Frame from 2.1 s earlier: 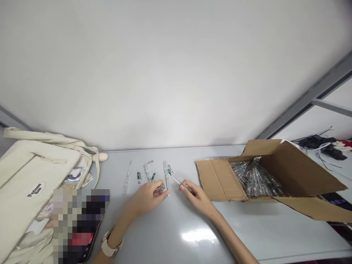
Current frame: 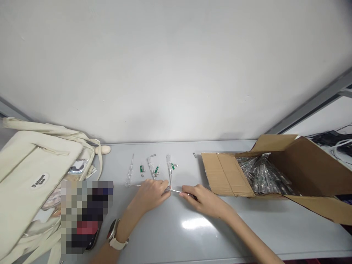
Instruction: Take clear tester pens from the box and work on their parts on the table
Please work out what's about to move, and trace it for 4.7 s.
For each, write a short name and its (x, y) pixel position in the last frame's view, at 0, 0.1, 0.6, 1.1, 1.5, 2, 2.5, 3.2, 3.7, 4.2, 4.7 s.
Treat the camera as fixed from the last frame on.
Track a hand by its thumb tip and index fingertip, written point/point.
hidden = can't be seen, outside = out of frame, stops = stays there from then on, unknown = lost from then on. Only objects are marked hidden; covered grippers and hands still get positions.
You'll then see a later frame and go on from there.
clear tester pen: (151, 187) (151, 187) (149, 188) (148, 189) (148, 190) (149, 194) (148, 195) stops
left hand: (168, 188)/(164, 193) (167, 188)/(163, 194) (163, 189)/(159, 196) (160, 193)/(155, 196) (158, 193)/(153, 195) (159, 202)/(152, 199) (159, 202)/(151, 200) (161, 198)/(154, 199) (162, 197)/(155, 201) (162, 199)/(155, 200) (164, 206)/(156, 205)
right hand: (182, 193)/(189, 203) (182, 193)/(189, 203) (179, 195)/(185, 200) (181, 193)/(183, 197) (187, 188)/(180, 191) (184, 188)/(177, 189) (184, 191)/(176, 190) (186, 190)/(178, 191) stops

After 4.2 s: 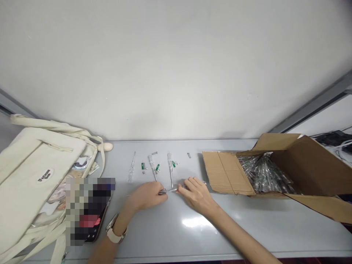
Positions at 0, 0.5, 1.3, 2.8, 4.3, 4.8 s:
clear tester pen: (150, 192) (150, 194) (151, 192) (146, 197) (135, 201) (136, 201)
clear tester pen: (185, 188) (186, 189) (187, 187) (199, 168) stops
left hand: (162, 195)/(155, 196) (165, 202)/(157, 201) (169, 199)/(163, 196) (160, 196)/(152, 201) (151, 198)/(150, 199) (149, 198)/(153, 200)
right hand: (180, 187)/(180, 188) (185, 188)/(180, 190) (182, 190)/(183, 188) (197, 173)/(201, 156) (169, 195)/(170, 199) (169, 197)/(169, 199)

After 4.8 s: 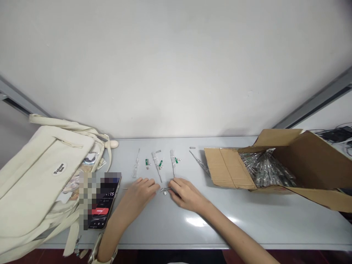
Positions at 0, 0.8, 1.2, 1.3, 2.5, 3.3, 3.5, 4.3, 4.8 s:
small green circuit board: (164, 189) (159, 193) (158, 194) (158, 194) (150, 197) (150, 197) stops
small metal end cap: (165, 193) (165, 193) (165, 195) (165, 195) hidden hidden hidden hidden (148, 193)
left hand: (153, 191)/(157, 193) (149, 194)/(153, 191) (148, 197)/(153, 193) (148, 199)/(153, 195) (151, 180)/(147, 178) (149, 180)/(145, 177) (149, 181)/(145, 178) (147, 180)/(144, 179) (145, 181)/(144, 182)
right hand: (172, 191)/(172, 192) (169, 194)/(169, 190) (165, 200)/(166, 192) (166, 200)/(165, 192) (157, 201)/(152, 196) (154, 206)/(152, 192) (155, 198)/(150, 195) (154, 192)/(148, 192) (154, 188)/(148, 186)

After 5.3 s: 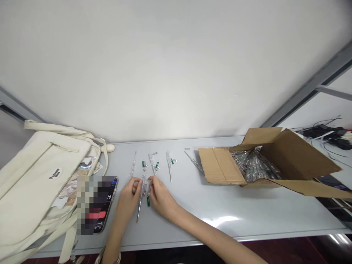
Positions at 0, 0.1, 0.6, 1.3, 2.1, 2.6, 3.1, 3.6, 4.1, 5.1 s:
clear tester pen: (195, 163) (195, 163) (195, 163) (195, 163) (195, 162) (198, 176) (198, 185) (198, 194) (200, 196) (197, 190)
small clear plastic cap: (187, 148) (187, 148) (187, 148) (187, 148) (187, 148) (187, 148) (187, 148) (187, 147) (179, 151) (174, 156)
left hand: (142, 182)/(142, 184) (142, 182)/(142, 184) (142, 182)/(142, 184) (139, 182)/(140, 182) (195, 166)/(199, 170) (194, 172)/(201, 179) (193, 181)/(199, 187) (188, 194)/(199, 197) (196, 198)/(202, 202) (194, 193)/(201, 197)
right hand: (153, 189)/(147, 183) (154, 196)/(148, 192) (150, 201)/(149, 199) (190, 187)/(188, 192) (218, 180)/(216, 184) (219, 178)/(217, 181) (202, 154)/(200, 155) (190, 150)/(186, 148) (182, 154)/(180, 154) (239, 162)/(236, 164)

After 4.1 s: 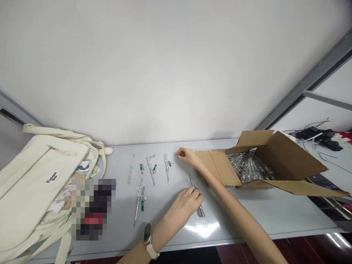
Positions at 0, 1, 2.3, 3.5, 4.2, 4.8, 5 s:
clear tester pen: (197, 198) (195, 192) (197, 194) (150, 177) (150, 179) stops
left hand: (193, 200)/(199, 204) (191, 196)/(198, 199) (195, 199)/(199, 205) (162, 171)/(159, 179) (160, 172)/(158, 181) (161, 173)/(158, 184) (161, 173)/(158, 184)
right hand: (179, 156)/(177, 156) (234, 164)/(231, 166) (249, 163)/(252, 161) (179, 179)/(178, 184) (181, 180)/(187, 194) (179, 182)/(188, 196) (178, 182)/(187, 197)

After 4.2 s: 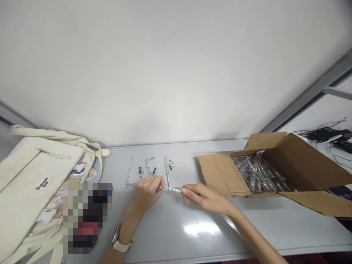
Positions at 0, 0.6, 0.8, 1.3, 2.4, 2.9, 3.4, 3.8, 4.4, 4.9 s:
left hand: (160, 178)/(157, 188) (160, 180)/(157, 192) (160, 180)/(157, 192) (160, 181)/(157, 192) (160, 182)/(160, 191) (166, 181)/(162, 189) (166, 180)/(162, 188) (165, 180)/(162, 188) (163, 183)/(165, 188) (166, 181)/(162, 189)
right hand: (183, 190)/(189, 205) (180, 193)/(190, 208) (179, 193)/(190, 209) (180, 194)/(190, 208) (181, 193)/(192, 208) (184, 192)/(196, 207) (185, 192)/(198, 204) (185, 192)/(196, 205) (184, 194)/(197, 207) (184, 194)/(189, 202)

